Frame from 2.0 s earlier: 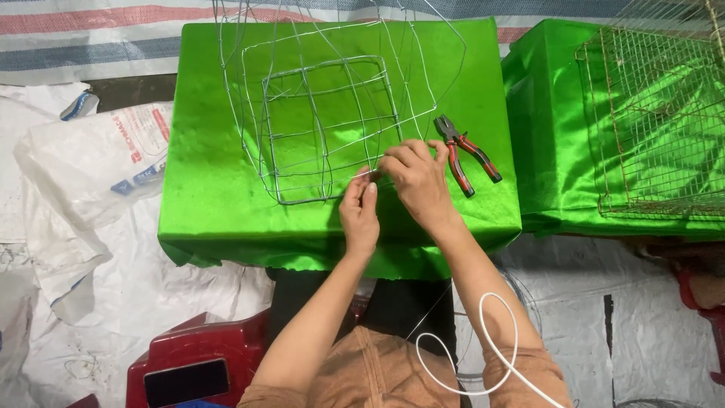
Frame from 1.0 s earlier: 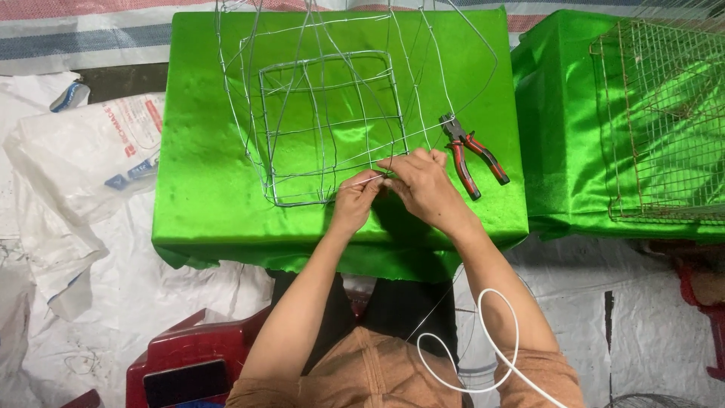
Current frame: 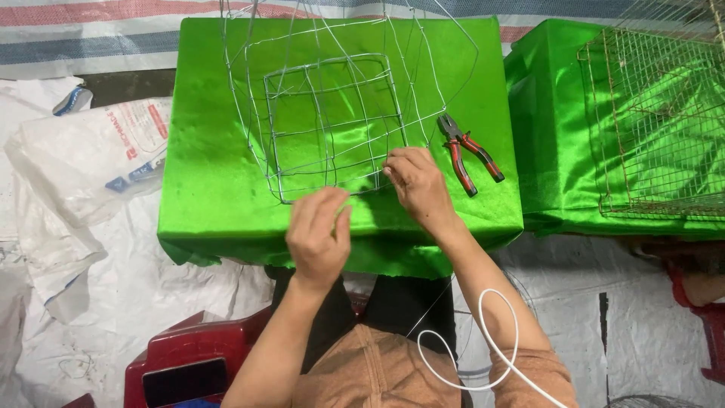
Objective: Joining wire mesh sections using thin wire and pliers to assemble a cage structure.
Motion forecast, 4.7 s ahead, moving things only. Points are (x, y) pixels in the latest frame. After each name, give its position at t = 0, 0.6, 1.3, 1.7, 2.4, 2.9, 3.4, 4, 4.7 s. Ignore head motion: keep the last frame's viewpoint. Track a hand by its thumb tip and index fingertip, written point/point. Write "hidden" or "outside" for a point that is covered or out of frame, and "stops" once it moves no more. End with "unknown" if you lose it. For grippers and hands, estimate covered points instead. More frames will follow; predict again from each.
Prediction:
left hand: (346, 204)/(349, 193) (270, 167)/(253, 153) (257, 165)/(268, 158) (259, 165)/(271, 159) (278, 158)/(289, 166) (272, 155)/(282, 151) (271, 157)/(277, 149) (277, 159)/(283, 150) (271, 157)/(282, 153)
right hand: (383, 167)/(385, 169) (448, 110)/(445, 93) (436, 116)/(425, 112) (316, 178)/(309, 174) (266, 143)/(279, 162) (401, 108)/(400, 89) (344, 27)/(335, 13) (442, 58)/(417, 99) (417, 75)/(409, 50)

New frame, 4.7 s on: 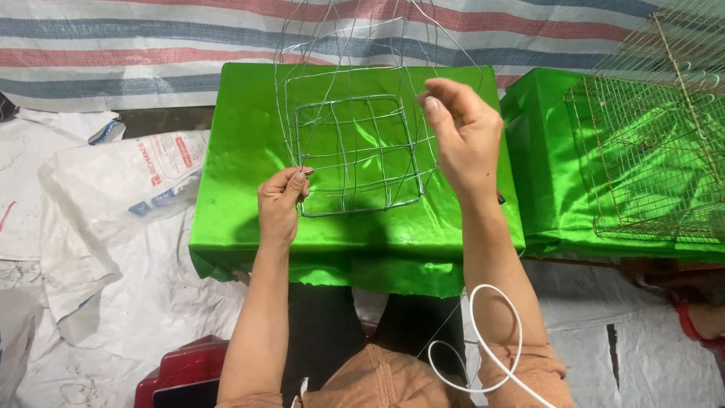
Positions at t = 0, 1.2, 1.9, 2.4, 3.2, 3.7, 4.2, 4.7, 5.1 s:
left hand: (301, 173)/(310, 170) (294, 170)/(300, 162) (299, 176)/(308, 172) (291, 173)/(301, 169) (289, 173)/(296, 168) (283, 162)/(290, 163) (286, 164)/(296, 158) (284, 162)/(293, 159) (284, 166)/(291, 154)
right hand: (432, 100)/(426, 81) (422, 88)/(440, 84) (507, 106)/(508, 94) (439, 145)/(441, 131) (439, 143)/(439, 141) (436, 143)/(435, 143) (451, 137)/(440, 143) (456, 134)/(446, 150) (452, 130)/(442, 153)

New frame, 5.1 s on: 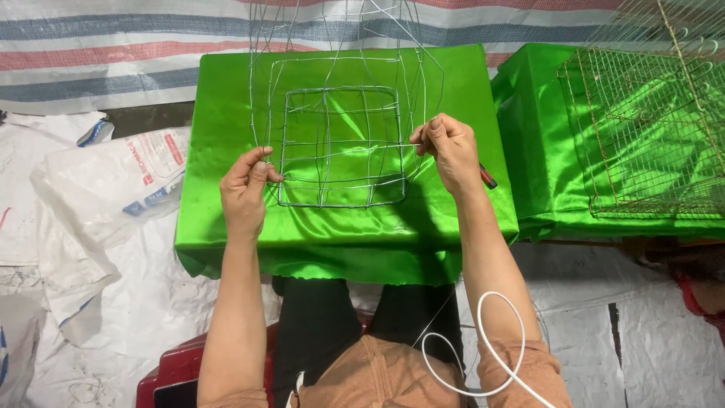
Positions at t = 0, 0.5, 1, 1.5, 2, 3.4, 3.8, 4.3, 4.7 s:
silver wire cage frame: (340, 119) (342, 118) (342, 117) (345, 108) (351, 95) (325, 82) (324, 74) (322, 80) (322, 80)
left hand: (263, 162)/(269, 150) (258, 173)/(261, 166) (251, 159)/(251, 153) (403, 207)/(398, 182) (413, 172)/(420, 183) (366, 184)/(370, 172) (353, 192)/(357, 187) (344, 198)/(351, 192) (343, 197)/(349, 191)
right hand: (435, 116)/(427, 140) (438, 118)/(428, 142) (433, 123)/(424, 148) (425, 142)/(419, 160) (420, 138)/(420, 159) (402, 113)/(400, 113) (379, 148)/(379, 148) (436, 166)/(434, 163) (422, 125)/(422, 110)

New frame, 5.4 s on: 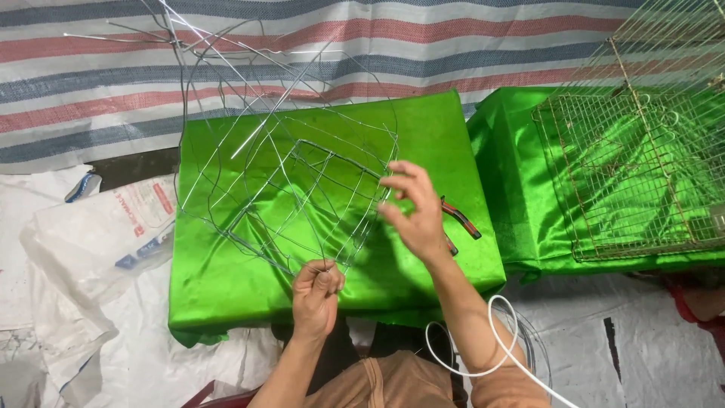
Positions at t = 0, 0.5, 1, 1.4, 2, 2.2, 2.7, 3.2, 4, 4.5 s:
silver wire cage frame: (290, 170) (292, 171) (291, 171) (292, 173) (294, 184) (294, 184) (294, 184) (303, 182) (322, 163) (322, 163)
left hand: (325, 275)/(332, 267) (326, 276)/(332, 267) (318, 269)/(332, 260) (315, 270)/(328, 255) (262, 296)/(270, 285) (207, 285)/(204, 270) (182, 238)/(180, 218) (203, 224)/(224, 213) (233, 256)/(237, 243) (226, 208)/(221, 194)
right hand: (381, 201)/(381, 182) (366, 217)/(366, 202) (444, 230)/(448, 221) (430, 244)/(429, 232) (420, 227)/(419, 212) (415, 240)/(414, 223) (402, 235)/(408, 214) (369, 261)/(363, 247) (432, 186)/(418, 177) (437, 190)/(420, 178)

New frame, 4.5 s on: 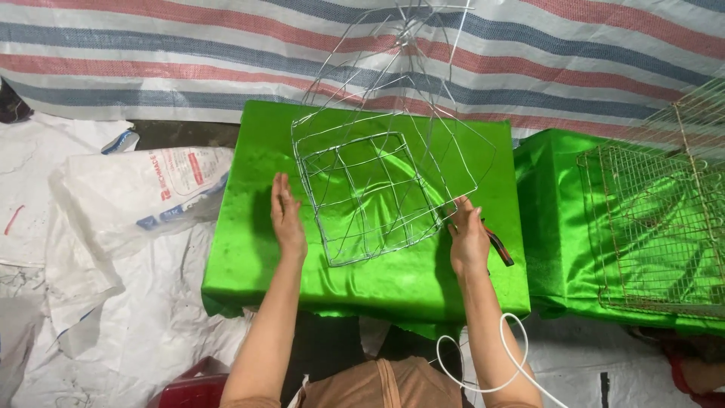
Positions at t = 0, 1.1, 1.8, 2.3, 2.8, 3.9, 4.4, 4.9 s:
silver wire cage frame: (379, 164) (365, 165) (366, 160) (362, 144) (394, 151) (391, 149) stops
left hand: (284, 189)/(278, 174) (301, 146)/(301, 138) (292, 139)/(296, 128) (291, 176)/(291, 169) (346, 230)/(348, 218) (328, 190)/(320, 176) (341, 173)/(340, 174) (335, 170)/(335, 171)
right hand: (484, 212)/(465, 198) (407, 119)/(408, 111) (418, 113)/(419, 112) (463, 188)/(462, 177) (480, 215)/(470, 199) (383, 257)/(384, 238) (371, 250)/(372, 240) (370, 224)/(370, 223)

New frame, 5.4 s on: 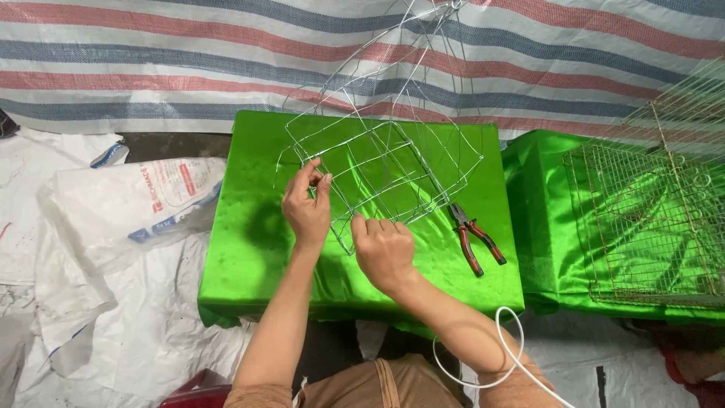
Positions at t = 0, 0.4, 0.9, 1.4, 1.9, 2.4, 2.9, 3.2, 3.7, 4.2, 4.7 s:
left hand: (326, 174)/(320, 165) (342, 189)/(345, 177) (367, 196)/(371, 174) (344, 236)/(348, 228) (337, 241)/(345, 229) (351, 263)/(357, 250) (347, 248)/(349, 237) (355, 221)/(359, 211) (369, 233)/(375, 227) (378, 218)/(384, 228) (370, 220)/(378, 225)
right hand: (365, 224)/(360, 223) (387, 219)/(384, 214) (399, 238)/(395, 230) (390, 239)/(388, 236) (373, 221)/(383, 221) (384, 213)/(394, 217) (375, 224)/(389, 226) (381, 223)/(389, 228) (397, 227)/(400, 223) (397, 225)/(399, 212) (392, 224)/(395, 212)

